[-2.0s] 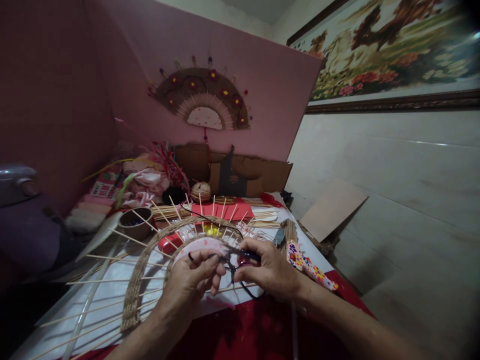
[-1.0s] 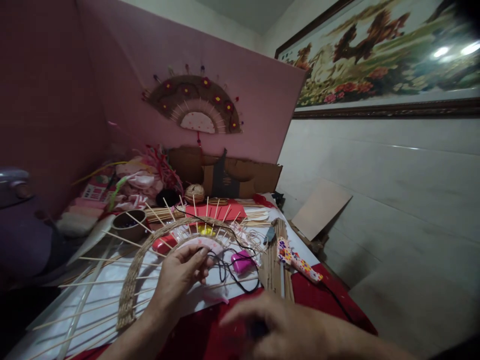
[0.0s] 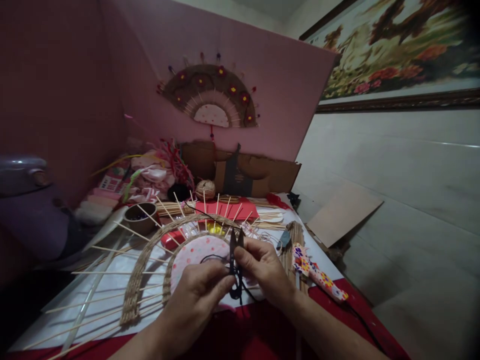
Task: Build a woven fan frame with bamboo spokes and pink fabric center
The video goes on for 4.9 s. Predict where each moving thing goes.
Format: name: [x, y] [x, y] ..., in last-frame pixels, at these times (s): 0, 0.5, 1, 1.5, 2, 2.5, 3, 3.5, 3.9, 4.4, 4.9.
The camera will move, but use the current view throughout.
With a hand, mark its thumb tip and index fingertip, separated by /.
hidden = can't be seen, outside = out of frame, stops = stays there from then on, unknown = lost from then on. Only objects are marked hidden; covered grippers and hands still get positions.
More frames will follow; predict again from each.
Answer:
blue-handled thread snips: [236, 263] [252, 251] [238, 263] [236, 270] [240, 266] [240, 265] [235, 267] [240, 266] stops
thin black cord: [223, 263] [232, 267] [231, 269] [221, 260] [220, 258] [225, 261] [221, 258] [224, 258] stops
left hand: [234, 278]/[227, 299] [224, 264]/[220, 283] [233, 273]/[229, 288] [230, 280]/[226, 297] [236, 275]/[231, 292] [235, 274]/[236, 296] [234, 279]/[237, 295] [235, 272]/[238, 286] [238, 275]/[240, 295] [239, 273]/[239, 292] [240, 274]/[240, 290]
right hand: [233, 250]/[232, 264] [252, 232]/[258, 251] [235, 253]/[242, 268] [233, 260]/[241, 278] [238, 254]/[241, 268] [240, 258]/[238, 270] [235, 254]/[240, 271] [239, 249]/[242, 264] stops

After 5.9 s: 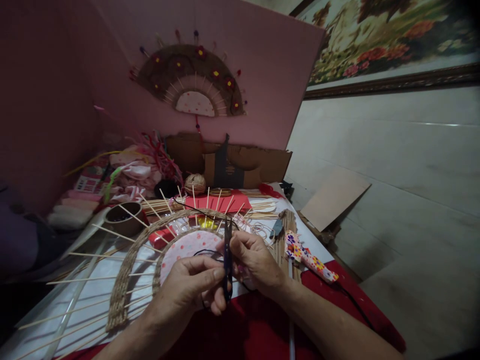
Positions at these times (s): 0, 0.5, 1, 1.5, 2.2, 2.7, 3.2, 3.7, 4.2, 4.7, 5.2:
right hand: [230, 241]/[223, 253] [220, 247]/[223, 255] [220, 247]/[219, 253] [221, 244]/[224, 254] [219, 244]/[222, 255] [223, 243]/[226, 254] [220, 245]/[223, 255] [221, 243]/[219, 254] [222, 241]/[230, 252] [225, 245]/[226, 252] [230, 244]/[227, 255]

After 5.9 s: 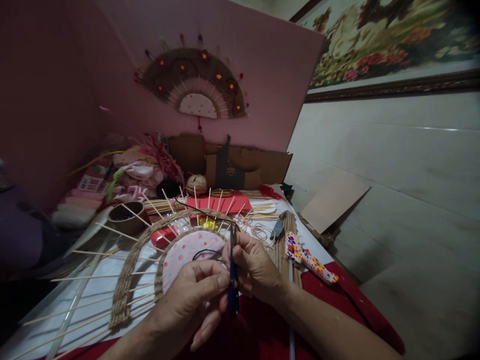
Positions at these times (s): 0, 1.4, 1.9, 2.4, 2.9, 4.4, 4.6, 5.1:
blue-handled thread snips: [233, 270] [235, 270] [235, 270] [235, 265] [236, 267] [220, 246] [223, 246] [220, 242]
thin black cord: [215, 256] [214, 256] [215, 256] [216, 255] [217, 256] [222, 268] [224, 268] [225, 268]
left hand: [229, 274]/[228, 289] [232, 276]/[230, 296] [230, 276]/[229, 290] [228, 272]/[232, 282] [230, 272]/[230, 289] [227, 271]/[229, 268] [227, 272]/[229, 274] [230, 267]/[226, 261]
right hand: [236, 247]/[229, 260] [238, 248]/[232, 258] [237, 247]/[232, 258] [240, 241]/[232, 256] [239, 244]/[233, 257] [220, 257]/[224, 267] [224, 260]/[226, 269] [224, 250]/[222, 262]

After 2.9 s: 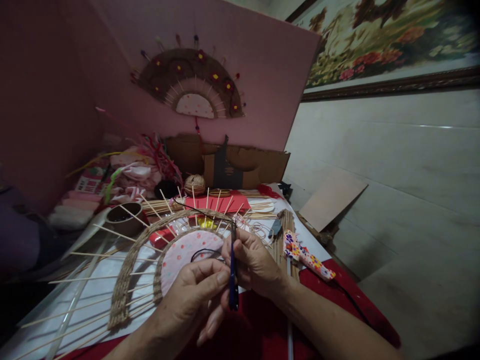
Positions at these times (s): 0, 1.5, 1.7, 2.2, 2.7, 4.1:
blue-handled thread snips: [233, 265] [218, 245] [221, 245] [217, 242] [220, 244] [218, 240]
thin black cord: [215, 255] [220, 267] stops
left hand: [227, 271]/[228, 288] [225, 269]/[227, 267] [225, 271]/[228, 272] [228, 265]/[224, 260] [228, 270]/[229, 270] [222, 265]/[220, 262]
right hand: [236, 242]/[231, 255] [219, 256]/[222, 266] [222, 259]/[224, 268] [221, 249]/[220, 261] [220, 255]/[225, 267] [223, 253]/[220, 263]

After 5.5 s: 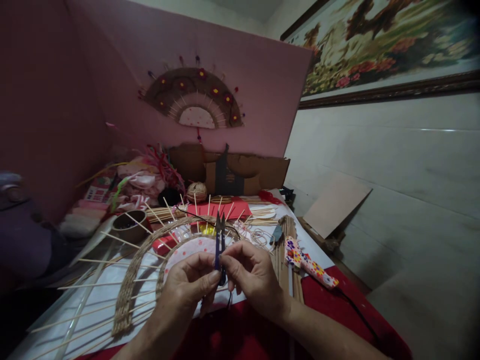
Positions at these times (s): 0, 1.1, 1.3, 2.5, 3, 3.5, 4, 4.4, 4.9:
left hand: [222, 270]/[222, 269] [218, 268]/[219, 276] [218, 266]/[221, 271] [223, 275]/[223, 271] [226, 270]/[226, 268] [220, 270]/[223, 281] [226, 273]/[228, 268] [229, 270]/[229, 267] [226, 266]/[223, 269]
right hand: [222, 258]/[222, 263] [228, 272]/[220, 279] [227, 271]/[217, 265] [223, 268]/[220, 270] [222, 259]/[222, 267] [219, 259]/[218, 267] [220, 261]/[228, 267] [224, 261]/[230, 267] [224, 258]/[221, 268]

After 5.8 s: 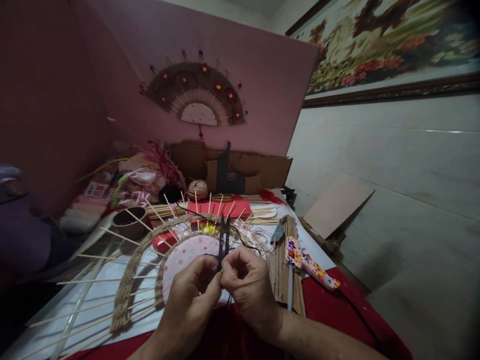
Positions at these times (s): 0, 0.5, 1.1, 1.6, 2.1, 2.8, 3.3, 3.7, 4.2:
blue-handled thread snips: [223, 248] [222, 246] [220, 253] [225, 249] [227, 245] [215, 242] [216, 244] [223, 254] [221, 265]
thin black cord: [222, 275] [223, 275] [228, 276] [227, 283] [224, 284] [219, 287] [219, 290] [225, 292] [224, 300]
left hand: [225, 273]/[225, 277] [224, 269]/[221, 276] [225, 271]/[220, 277] [214, 259]/[215, 279] [212, 258]/[207, 261] [219, 260]/[215, 273] [216, 259]/[213, 274] [216, 257]/[216, 277] [228, 268]/[222, 277]
right hand: [225, 269]/[226, 274] [222, 262]/[224, 273] [222, 255]/[224, 252] [227, 242]/[234, 256] [229, 240]/[232, 246] [218, 258]/[220, 266] [222, 251]/[220, 263] [228, 242]/[227, 253] [225, 251]/[222, 257]

